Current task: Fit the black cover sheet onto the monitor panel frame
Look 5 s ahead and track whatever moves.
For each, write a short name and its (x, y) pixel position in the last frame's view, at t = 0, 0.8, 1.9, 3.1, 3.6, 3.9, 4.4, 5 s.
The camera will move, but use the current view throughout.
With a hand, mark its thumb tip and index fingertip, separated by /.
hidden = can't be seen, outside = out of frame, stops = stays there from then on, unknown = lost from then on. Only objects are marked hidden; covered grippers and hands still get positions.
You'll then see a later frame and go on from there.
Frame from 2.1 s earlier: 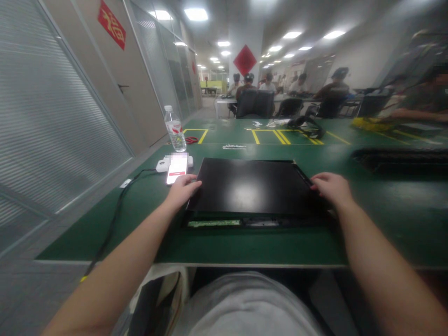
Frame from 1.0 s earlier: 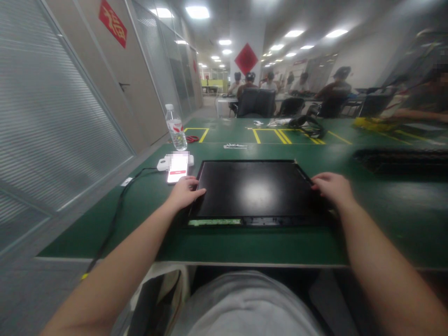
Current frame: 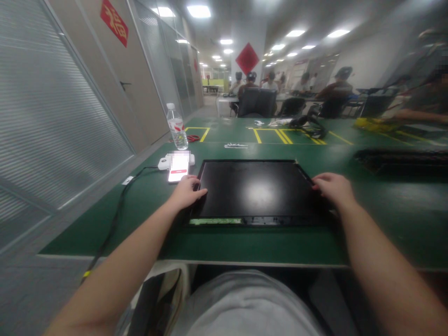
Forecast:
left hand: (207, 190)/(202, 184) (212, 214)/(221, 194) (205, 216)/(219, 195) (210, 201)/(216, 189) (196, 185)/(196, 181) (198, 189)/(196, 187) (195, 188)/(197, 186) (200, 178)/(199, 173)

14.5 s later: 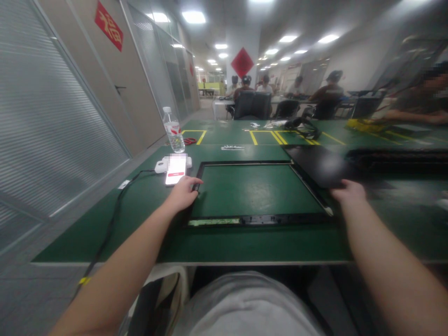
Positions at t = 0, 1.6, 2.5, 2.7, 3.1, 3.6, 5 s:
black cover sheet: hidden hidden (242, 175) (241, 175) (243, 178) (246, 180) (250, 184)
left hand: (194, 193)/(202, 184) (198, 187)/(202, 180) (183, 173)/(188, 168) (182, 172)/(186, 167) (189, 175)/(193, 167) (196, 179)/(198, 172) (204, 184)/(205, 177)

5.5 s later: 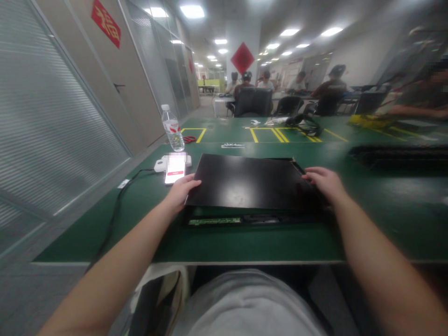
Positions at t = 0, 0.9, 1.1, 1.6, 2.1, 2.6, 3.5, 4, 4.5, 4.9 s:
left hand: (203, 184)/(204, 177) (200, 179)/(204, 171) (199, 180)/(204, 173) (200, 182)/(205, 174) (202, 184)/(207, 176) (203, 186)/(204, 174) (203, 182)/(203, 173) (204, 183)/(201, 178) (203, 187)/(202, 186) (203, 187)/(202, 186)

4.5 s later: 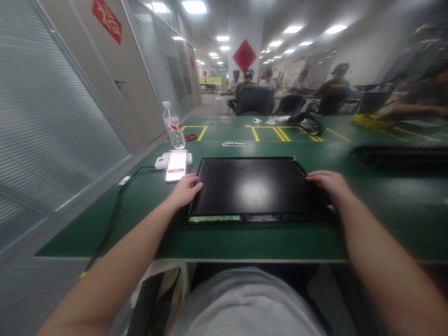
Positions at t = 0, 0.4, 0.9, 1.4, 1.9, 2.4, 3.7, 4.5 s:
left hand: (203, 185)/(203, 184) (203, 185)/(203, 184) (203, 184)/(202, 183) (201, 183)/(201, 178) (212, 208)/(216, 186) (202, 214)/(215, 189) stops
right hand: (308, 179)/(308, 177) (308, 179)/(308, 177) (307, 179)/(307, 177) (308, 179)/(308, 177) (307, 179)/(307, 178) (308, 179)/(306, 179) (315, 187)/(307, 179) (316, 187)/(307, 179)

